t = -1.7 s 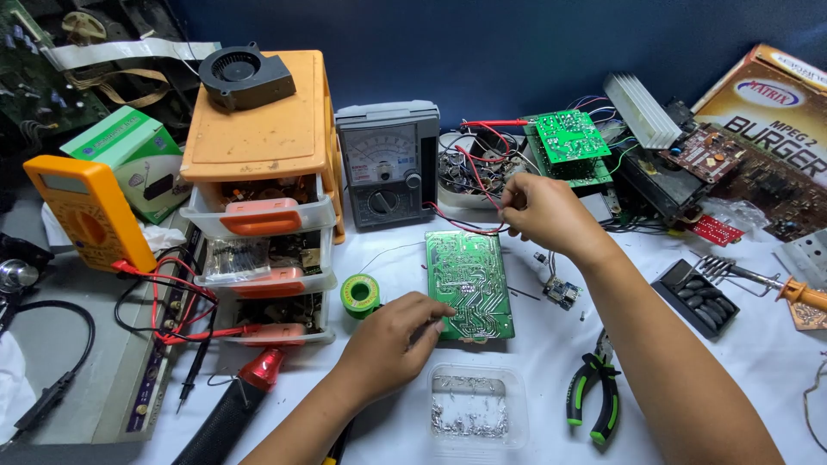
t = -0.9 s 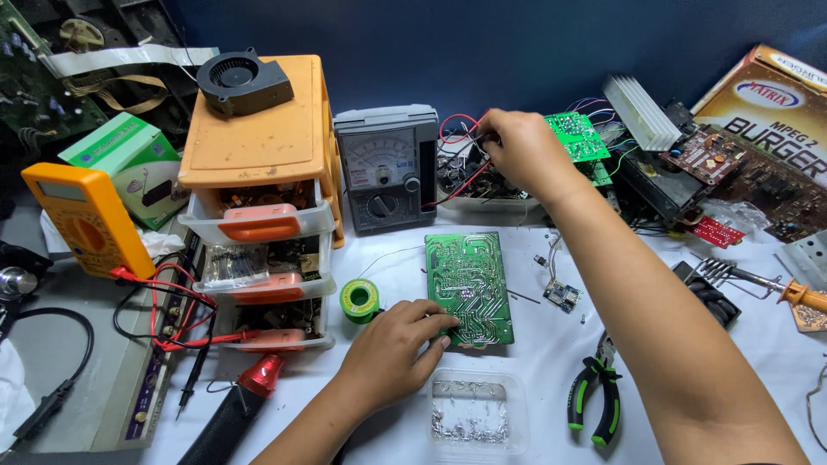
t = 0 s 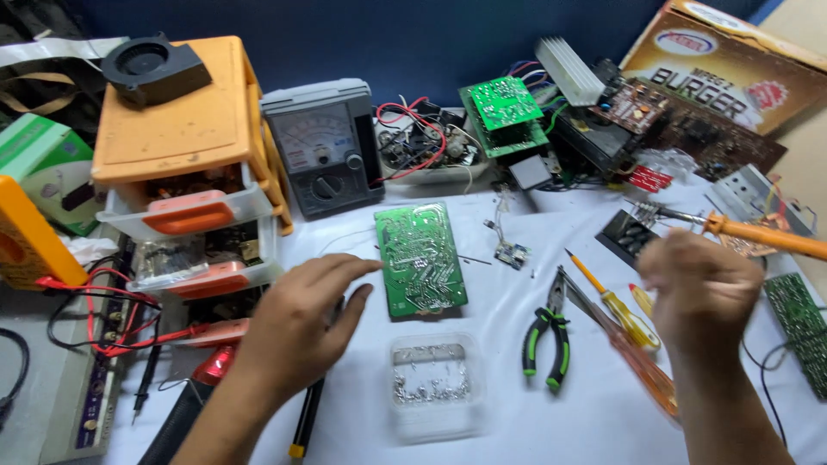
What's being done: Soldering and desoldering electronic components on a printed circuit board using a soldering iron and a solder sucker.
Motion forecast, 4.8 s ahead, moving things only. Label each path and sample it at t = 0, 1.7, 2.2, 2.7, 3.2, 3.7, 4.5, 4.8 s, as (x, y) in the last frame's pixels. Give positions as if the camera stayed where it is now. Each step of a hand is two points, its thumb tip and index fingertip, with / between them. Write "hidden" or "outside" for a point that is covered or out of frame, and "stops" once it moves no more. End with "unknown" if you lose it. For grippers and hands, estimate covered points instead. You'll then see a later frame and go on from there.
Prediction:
orange soldering iron: (743, 231) hidden (589, 167) (530, 200) (522, 193) (489, 199) (481, 212) (474, 215)
thin solder wire: (344, 235) hidden hidden (381, 199) (380, 200) (372, 202) (371, 217) (368, 222)
left hand: (369, 290)/(380, 265) (328, 243)/(350, 231) (337, 237)/(345, 236) (346, 208)/(350, 216) (351, 207)/(353, 206) (348, 213)/(350, 215) (350, 227)/(354, 229) (348, 227)/(353, 231)
right hand: (675, 236)/(663, 290) (796, 272)/(766, 257) (591, 157)/(577, 149) (526, 185)/(515, 186) (522, 179)/(507, 183) (484, 186)/(477, 194) (474, 202)/(467, 209) (465, 204)/(460, 210)

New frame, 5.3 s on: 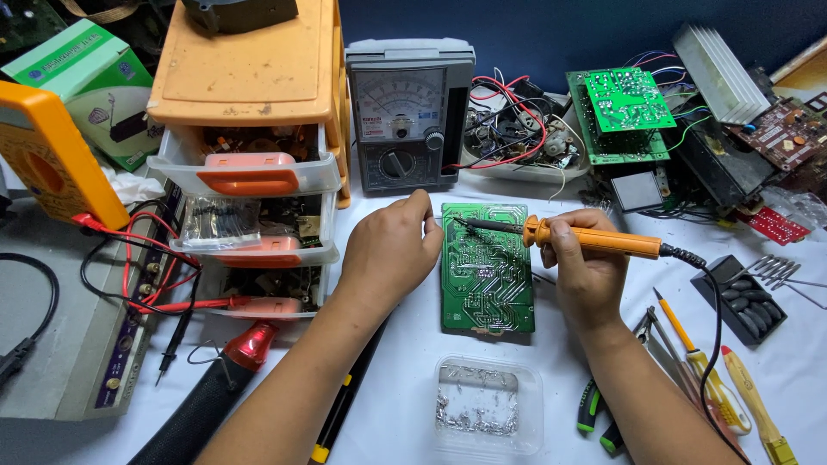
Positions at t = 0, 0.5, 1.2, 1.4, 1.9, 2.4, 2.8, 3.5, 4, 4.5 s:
orange soldering iron: (569, 236) (567, 236) (567, 236) (566, 236) (565, 236) (565, 236) (566, 237) (575, 235) (645, 225) (670, 263)
left hand: (420, 219)/(425, 224) (421, 219)/(427, 223) (421, 220)/(426, 225) (421, 220)/(426, 225) (422, 219)/(425, 225) (421, 220)/(424, 224) (420, 219)/(423, 224) (420, 220)/(423, 227) (424, 222)/(421, 224) (444, 226)/(443, 227)
right hand: (561, 222)/(551, 224) (559, 221)/(549, 224) (559, 221)/(549, 224) (556, 221)/(547, 223) (557, 222)/(548, 224) (558, 222)/(549, 224) (558, 222)/(549, 224) (571, 219)/(558, 222) (646, 208)/(630, 212) (662, 245)/(647, 250)

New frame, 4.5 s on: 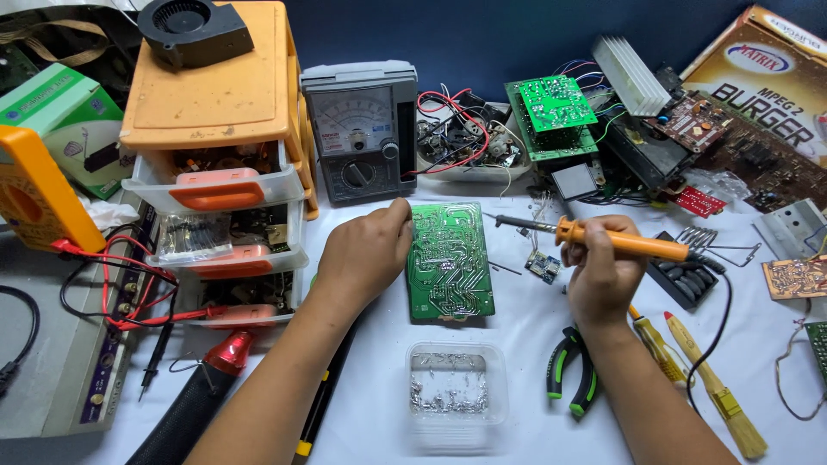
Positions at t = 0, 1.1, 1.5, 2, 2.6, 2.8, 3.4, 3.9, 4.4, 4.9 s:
orange soldering iron: (600, 238) (573, 248) (571, 249) stops
right hand: (591, 222)/(580, 229) (569, 234)/(559, 236) (566, 235)/(556, 236) (563, 234)/(555, 235) (563, 234)/(555, 236) (566, 237)/(558, 238) stops

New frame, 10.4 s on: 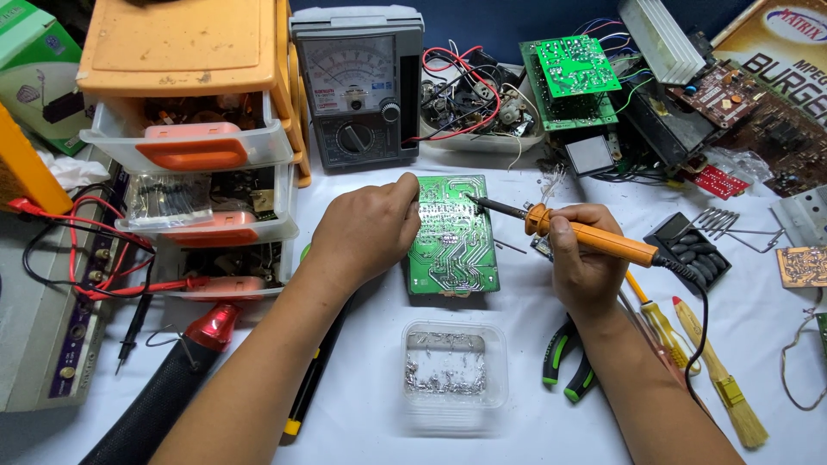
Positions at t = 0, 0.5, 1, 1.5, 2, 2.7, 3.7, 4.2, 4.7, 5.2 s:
orange soldering iron: (567, 230) (569, 230) (570, 230) (572, 232) (568, 232) (574, 232) (576, 232) (577, 232) (581, 231) (585, 230)

